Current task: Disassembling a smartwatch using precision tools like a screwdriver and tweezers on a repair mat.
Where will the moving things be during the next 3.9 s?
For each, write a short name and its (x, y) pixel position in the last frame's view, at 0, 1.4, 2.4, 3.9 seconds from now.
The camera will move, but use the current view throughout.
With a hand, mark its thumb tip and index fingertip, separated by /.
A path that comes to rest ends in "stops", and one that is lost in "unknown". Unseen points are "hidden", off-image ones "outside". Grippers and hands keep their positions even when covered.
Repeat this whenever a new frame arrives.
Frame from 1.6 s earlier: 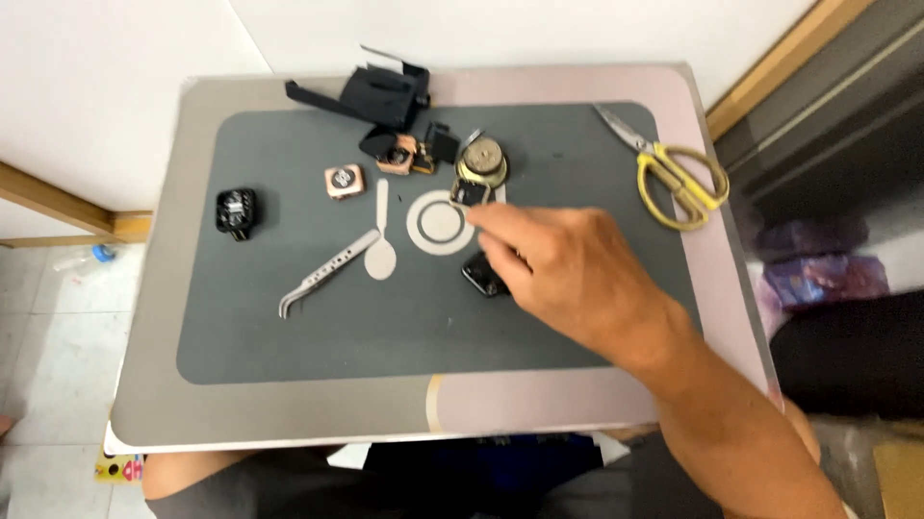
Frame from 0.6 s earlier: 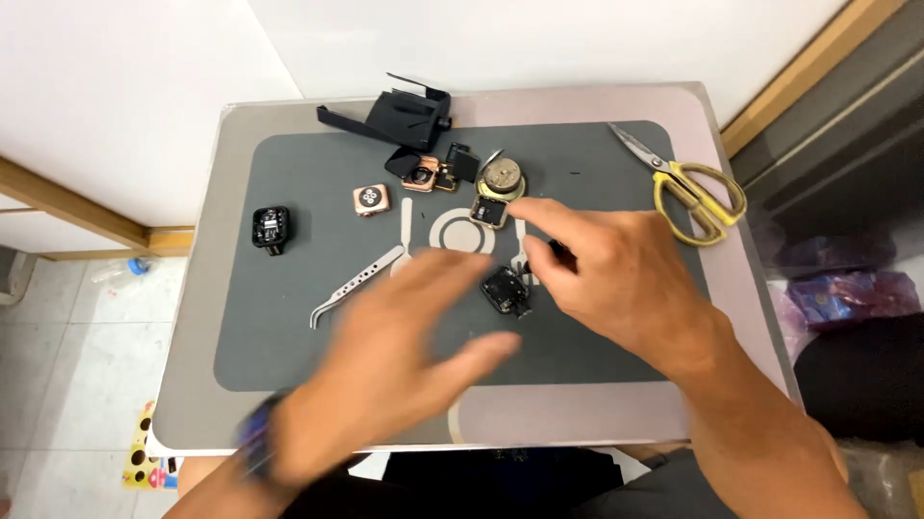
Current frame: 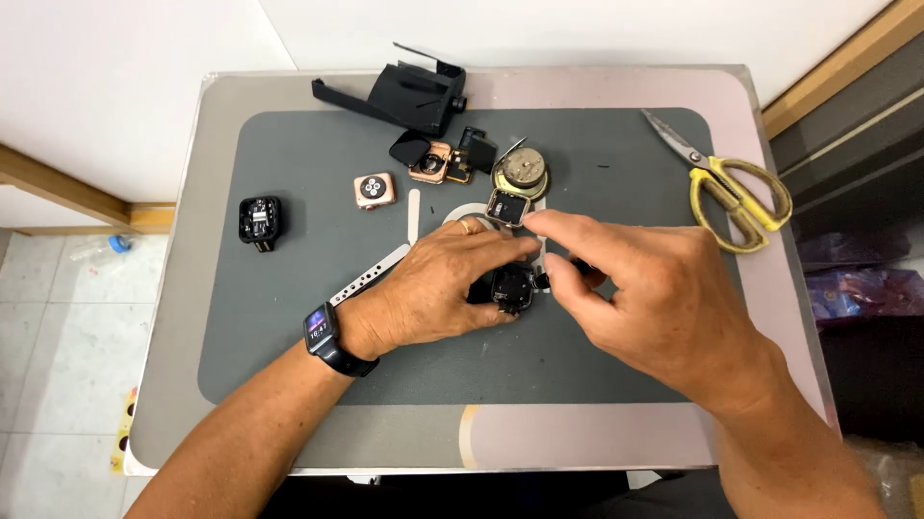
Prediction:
right hand: (568, 245)/(533, 219) (544, 258)/(525, 220) (543, 266)/(510, 227) (546, 268)/(512, 234)

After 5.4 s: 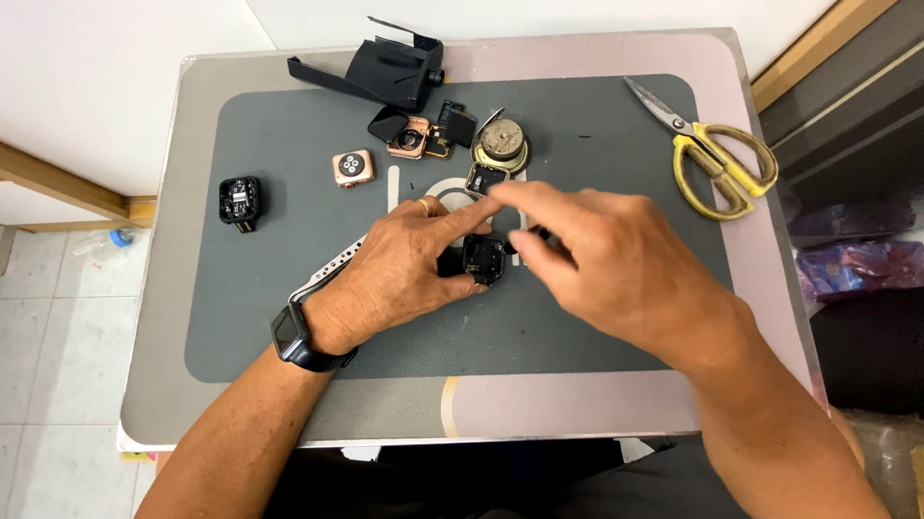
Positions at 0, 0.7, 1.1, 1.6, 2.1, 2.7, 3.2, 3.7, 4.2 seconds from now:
black precision screwdriver: (550, 241) (533, 256) (539, 255) (540, 248) (543, 251) (536, 253) (541, 237) (539, 256) (545, 244)
left hand: (476, 286)/(501, 200) (473, 279)/(489, 226) (473, 275)/(491, 228) (475, 280)/(495, 223) (478, 281)/(498, 218) (478, 278)/(487, 229) (477, 280)/(497, 212) (480, 276)/(485, 233) (479, 278)/(498, 214)
right hand: (523, 241)/(489, 199) (522, 247)/(468, 210) (516, 245)/(477, 211) (522, 247)/(477, 211) (511, 242)/(487, 209) (513, 241)/(469, 203) (517, 236)/(486, 201) (514, 245)/(472, 208) (512, 240)/(492, 208)

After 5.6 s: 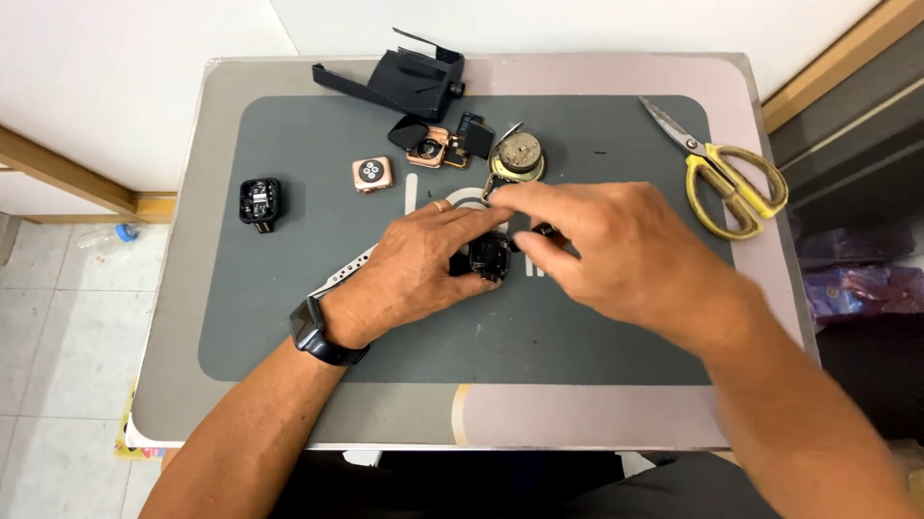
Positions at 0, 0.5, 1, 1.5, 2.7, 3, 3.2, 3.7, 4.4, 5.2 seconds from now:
black precision screwdriver: (546, 231) (517, 201) (511, 201) (519, 212) (539, 230) (540, 231) (525, 236) (538, 224) (526, 235) (536, 232)
left hand: (491, 279)/(511, 211) (481, 267)/(498, 195) (482, 263)/(498, 202) (493, 276)/(505, 220) (495, 288)/(514, 232) (492, 289)/(515, 229) (491, 289)/(506, 236) (488, 289)/(512, 214) (493, 297)/(508, 231) (491, 290)/(513, 224)
right hand: (532, 238)/(495, 197) (500, 204)/(506, 220) (504, 206)/(465, 187) (491, 208)/(439, 154) (522, 234)/(490, 200) (519, 233)/(487, 201) (524, 240)/(477, 204) (530, 233)/(494, 190) (526, 241)/(482, 204) (521, 237)/(491, 207)

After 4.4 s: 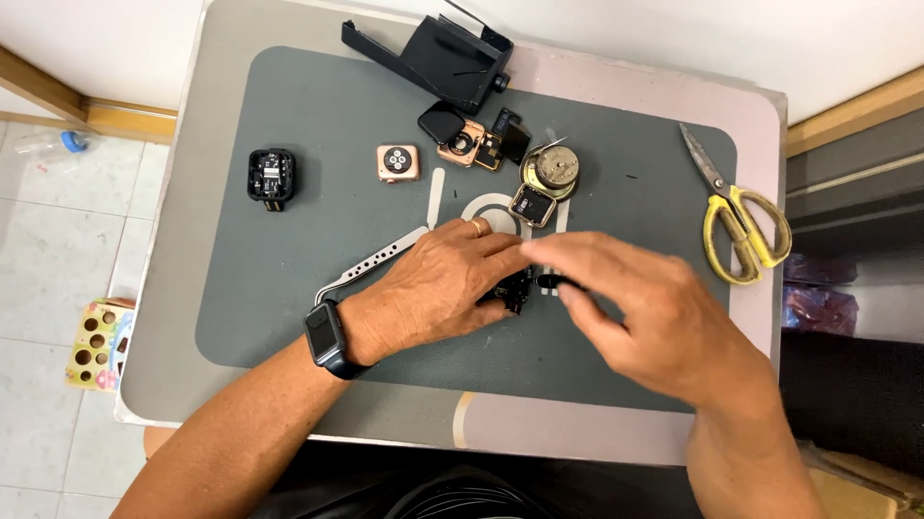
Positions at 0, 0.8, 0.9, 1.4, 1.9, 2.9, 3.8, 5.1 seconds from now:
right hand: (564, 285)/(531, 247) (560, 279)/(538, 249) (563, 287)/(535, 253) (559, 280)/(541, 249) (564, 290)/(531, 257) (566, 289)/(537, 247) (569, 291)/(558, 274) (560, 281)/(546, 250)

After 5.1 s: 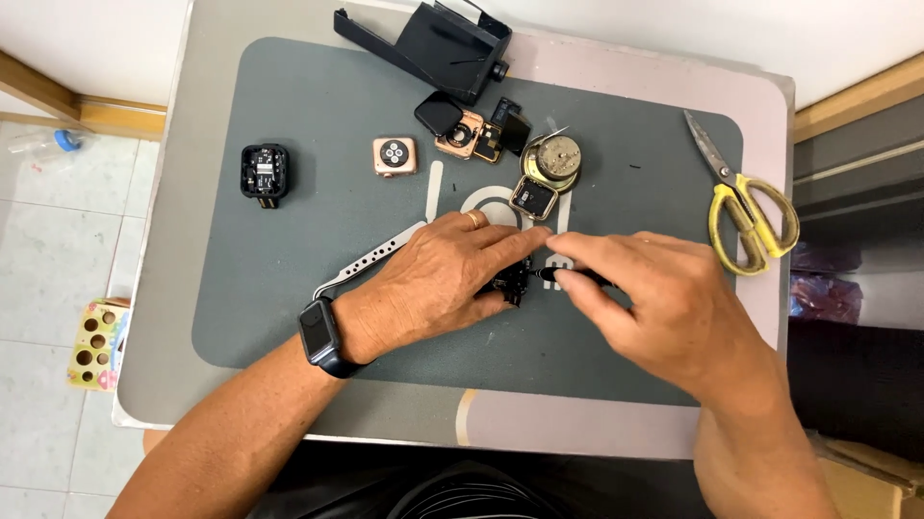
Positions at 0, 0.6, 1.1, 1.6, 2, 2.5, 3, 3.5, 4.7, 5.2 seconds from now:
opened black smartwatch body: (511, 280) (512, 280) (510, 279) (510, 282) (509, 280) (503, 262) stops
black precision screwdriver: (583, 275) (570, 278) (579, 273) (564, 276) (571, 275) (554, 260) (545, 249) (539, 232) (551, 252) (562, 247)
left hand: (501, 299)/(545, 232) (503, 300)/(545, 232) (499, 298)/(544, 231) (501, 297)/(533, 242) (502, 297)/(538, 236) (498, 283)/(535, 211) (493, 276)/(522, 223) (493, 279)/(518, 230) (493, 280)/(526, 203) (489, 274)/(534, 209)
right hand: (564, 276)/(548, 244) (562, 279)/(539, 249) (570, 276)/(546, 244) (576, 280)/(533, 241) (577, 285)/(539, 234) (554, 256)/(560, 262) (562, 247)/(515, 234) (546, 230)/(520, 215) (569, 260)/(506, 213) (549, 246)/(530, 216)

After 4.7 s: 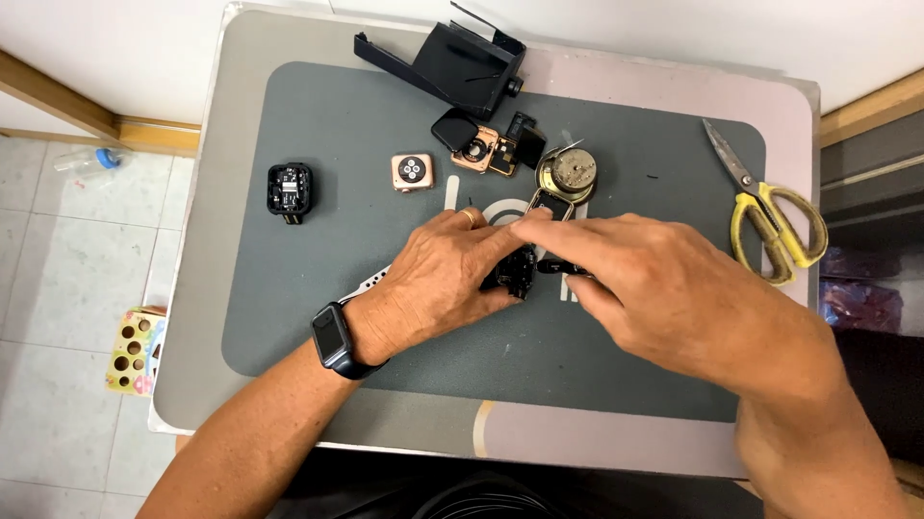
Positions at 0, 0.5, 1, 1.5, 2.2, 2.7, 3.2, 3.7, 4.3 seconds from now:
left hand: (507, 292)/(538, 218) (503, 287)/(546, 224) (506, 290)/(531, 239) (509, 291)/(530, 237) (512, 288)/(532, 237) (510, 288)/(523, 245) (510, 287)/(530, 238) (508, 287)/(522, 245) (511, 287)/(533, 228)
right hand: (581, 275)/(518, 229) (561, 260)/(542, 231) (552, 257)/(522, 238) (554, 259)/(542, 248) (557, 265)/(593, 286) (571, 264)/(531, 251) (554, 272)/(566, 277) (547, 262)/(532, 246) (538, 257)/(540, 225)

